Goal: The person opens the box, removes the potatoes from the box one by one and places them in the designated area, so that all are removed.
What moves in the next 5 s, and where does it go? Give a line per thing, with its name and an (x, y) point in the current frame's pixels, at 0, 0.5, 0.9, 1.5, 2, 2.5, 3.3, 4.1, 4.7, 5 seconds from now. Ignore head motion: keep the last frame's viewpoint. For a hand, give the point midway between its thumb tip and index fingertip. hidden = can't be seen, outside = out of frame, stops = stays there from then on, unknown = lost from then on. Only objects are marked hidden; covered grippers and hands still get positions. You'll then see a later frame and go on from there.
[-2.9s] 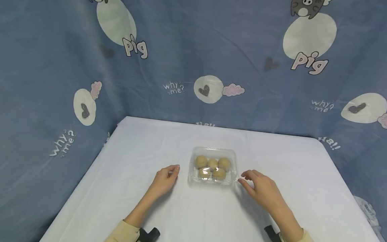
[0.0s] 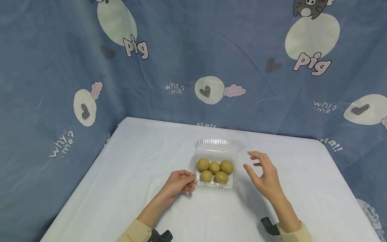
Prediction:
small yellow potato: (221, 177) (221, 177) (221, 177) (221, 177) (220, 177) (220, 177) (220, 176) (224, 170) (229, 168) (232, 166)
right hand: (240, 160) (230, 176) (223, 176) (215, 176) (214, 178) (212, 176) (211, 174) (216, 167) (222, 164) (226, 162)

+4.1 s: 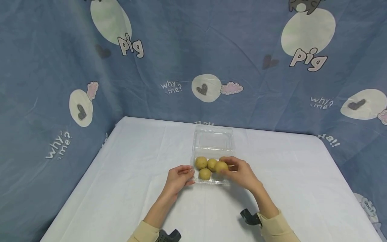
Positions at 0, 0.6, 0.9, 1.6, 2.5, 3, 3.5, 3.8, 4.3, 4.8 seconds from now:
small yellow potato: (221, 168) (226, 166) (229, 164) (239, 162) (253, 168) (255, 170) (258, 169) (259, 170) stops
right hand: (214, 165) (220, 162) (224, 160) (234, 159) (249, 164) (249, 165) (252, 165) (252, 165) (255, 166) (257, 166)

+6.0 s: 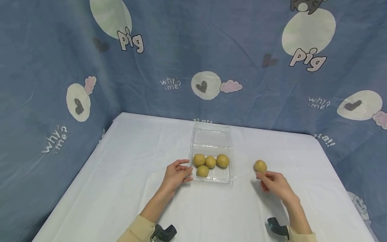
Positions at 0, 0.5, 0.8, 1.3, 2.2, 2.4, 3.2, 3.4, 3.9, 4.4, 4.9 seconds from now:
small yellow potato: (223, 161) (223, 161) (223, 161) (223, 161) (223, 161) (222, 161) (222, 163) (222, 164) (222, 166) (220, 169) (219, 170)
right hand: (250, 176) (242, 171) (236, 170) (231, 166) (215, 160) (212, 161) (216, 162) (217, 159) (215, 163) (211, 167) (210, 169)

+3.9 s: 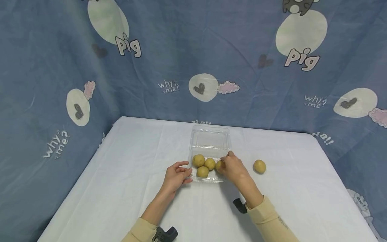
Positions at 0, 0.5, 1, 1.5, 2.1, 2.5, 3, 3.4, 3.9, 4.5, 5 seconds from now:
small yellow potato: (221, 167) (219, 170) (218, 170) (217, 171) (218, 169) (219, 167) (220, 167) (221, 166) (224, 166) (229, 168) (232, 170)
right hand: (214, 164) (210, 168) (209, 170) (209, 169) (210, 166) (212, 164) (213, 163) (215, 163) (218, 163) (223, 164) (226, 166)

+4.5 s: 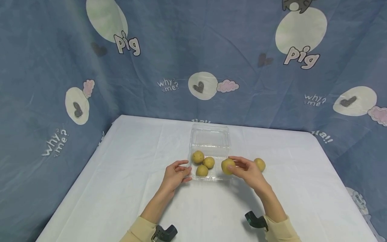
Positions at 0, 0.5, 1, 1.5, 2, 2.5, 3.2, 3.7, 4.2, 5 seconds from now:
small yellow potato: (228, 166) (231, 168) (236, 169) (241, 170) (245, 171) (247, 173) (254, 176) (260, 176) (265, 176) (270, 174)
right hand: (222, 163) (225, 164) (230, 165) (235, 166) (239, 167) (242, 169) (249, 172) (255, 171) (261, 170) (265, 169)

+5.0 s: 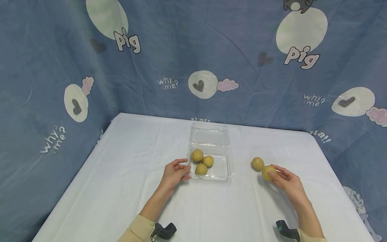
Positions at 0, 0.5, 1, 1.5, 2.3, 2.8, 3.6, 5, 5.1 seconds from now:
small yellow potato: (268, 173) (272, 172) (272, 171) (271, 170) (270, 166) stops
right hand: (264, 168) (268, 167) (267, 166) (266, 166) (265, 161) (265, 160) (270, 162) (259, 172) (257, 173)

